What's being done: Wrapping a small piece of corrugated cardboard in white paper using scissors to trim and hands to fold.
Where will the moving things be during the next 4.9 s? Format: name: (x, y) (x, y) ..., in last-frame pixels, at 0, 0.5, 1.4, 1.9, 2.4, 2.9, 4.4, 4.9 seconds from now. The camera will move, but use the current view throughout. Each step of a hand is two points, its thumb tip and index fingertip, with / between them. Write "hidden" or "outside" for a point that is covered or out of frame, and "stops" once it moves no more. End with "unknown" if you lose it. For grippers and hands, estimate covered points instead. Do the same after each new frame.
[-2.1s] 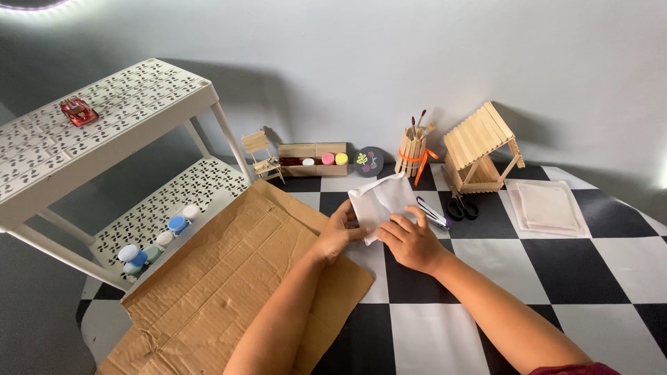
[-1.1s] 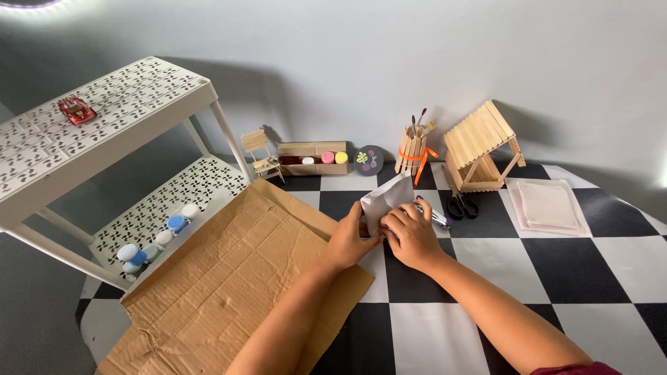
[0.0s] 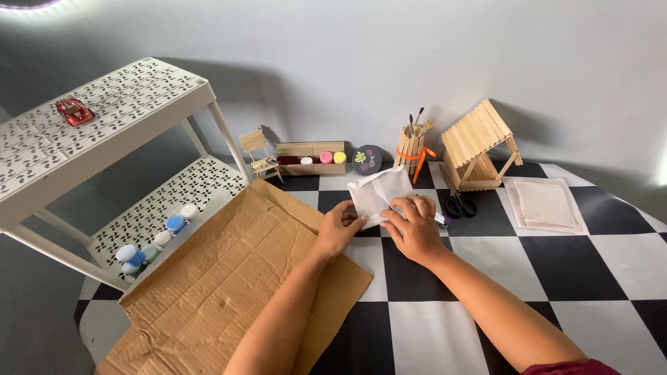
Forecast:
small cardboard piece wrapped in white paper: (379, 195) (380, 201) (378, 202) (379, 203) (379, 197) (385, 194) (389, 187) (394, 191)
small purple and metal stapler: (439, 218) (439, 218) (439, 218) (439, 218) (439, 218) (439, 218) (381, 222) (383, 224)
left hand: (366, 220)/(360, 205) (364, 223)/(365, 215) (363, 223)/(363, 212) (373, 235)/(369, 218) (368, 223)/(366, 207) (372, 225)/(359, 202) (377, 218)/(365, 200) (373, 213)/(374, 215)
right hand: (382, 221)/(383, 215) (379, 226)/(384, 225) (380, 226)/(381, 228) (381, 226)/(381, 224) (382, 225)/(377, 225) (386, 221)/(382, 223) (373, 222)/(372, 219) (377, 220)/(380, 235)

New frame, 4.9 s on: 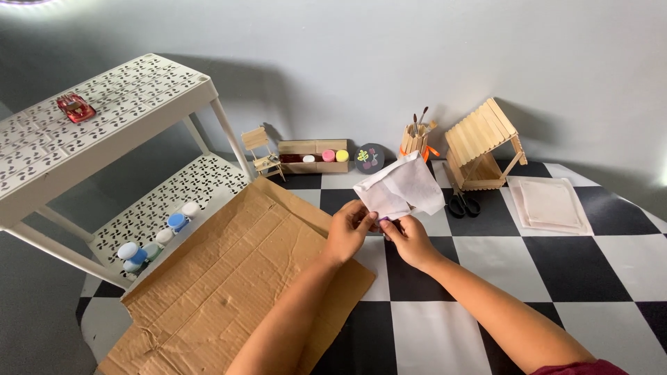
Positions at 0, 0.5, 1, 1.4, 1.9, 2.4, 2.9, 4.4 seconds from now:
small cardboard piece wrapped in white paper: (396, 190) (390, 194) (358, 190) (365, 205) (368, 204) (369, 205) (371, 204) (366, 188)
small purple and metal stapler: (386, 223) (384, 227) (426, 217) stops
left hand: (375, 211)/(376, 213) (366, 204)/(365, 209) (346, 194)/(340, 191) (361, 203)/(334, 180) (371, 221)/(368, 217) (374, 223)/(372, 219) (373, 219)/(369, 219) (375, 209)/(374, 219)
right hand: (379, 219)/(382, 233) (372, 224)/(386, 239) (395, 211)/(402, 190) (389, 218)/(387, 216) (395, 220)/(387, 211) (389, 216)/(390, 216) (390, 216)/(389, 218) (391, 209)/(391, 215)

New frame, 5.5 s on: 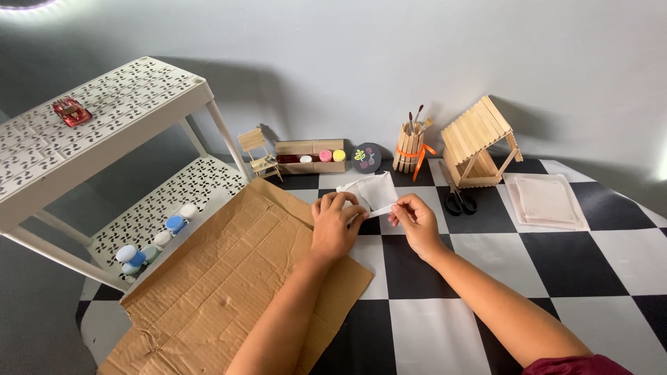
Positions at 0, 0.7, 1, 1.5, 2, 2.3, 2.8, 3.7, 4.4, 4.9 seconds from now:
small cardboard piece wrapped in white paper: (370, 195) (364, 195) (358, 195) (368, 193) (364, 190) (362, 188) (358, 190) (354, 188) (364, 193) (357, 190)
small purple and metal stapler: (421, 221) (421, 221) (421, 221) (421, 221) (421, 221) (421, 221) (421, 221) (380, 224) (391, 225) (395, 213)
left hand: (366, 215)/(362, 215) (369, 220)/(365, 210) (373, 224)/(366, 222) (381, 227)/(373, 225) (382, 215)/(368, 212) (372, 212)/(366, 214) (372, 211)/(364, 216) (373, 207)/(364, 213) (381, 209)/(369, 211) (373, 206)/(365, 215)
right hand: (394, 206)/(395, 210) (390, 212)/(393, 206) (384, 217)/(386, 211) (399, 206)/(405, 196) (389, 212)/(398, 200) (386, 213)/(394, 203) (391, 207)/(386, 219) (379, 217)/(377, 201) (386, 212)/(380, 209) (383, 213)/(385, 203)

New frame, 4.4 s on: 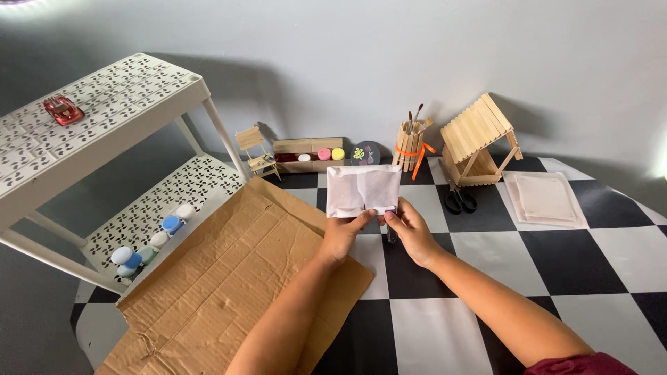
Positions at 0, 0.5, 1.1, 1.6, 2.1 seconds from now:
small cardboard piece wrapped in white paper: (363, 191) (355, 187) (378, 199) (375, 209) (372, 217)
small purple and metal stapler: (391, 223) (395, 210) (416, 200) (443, 215) hidden
left hand: (380, 206)/(368, 209) (372, 203)/(364, 212) (370, 227)/(360, 182) (356, 217)/(353, 184) (357, 197)/(357, 196)
right hand: (384, 209)/(379, 206) (382, 211)/(384, 200) (423, 182)/(412, 182) (402, 200)/(398, 185) (419, 188)/(400, 205)

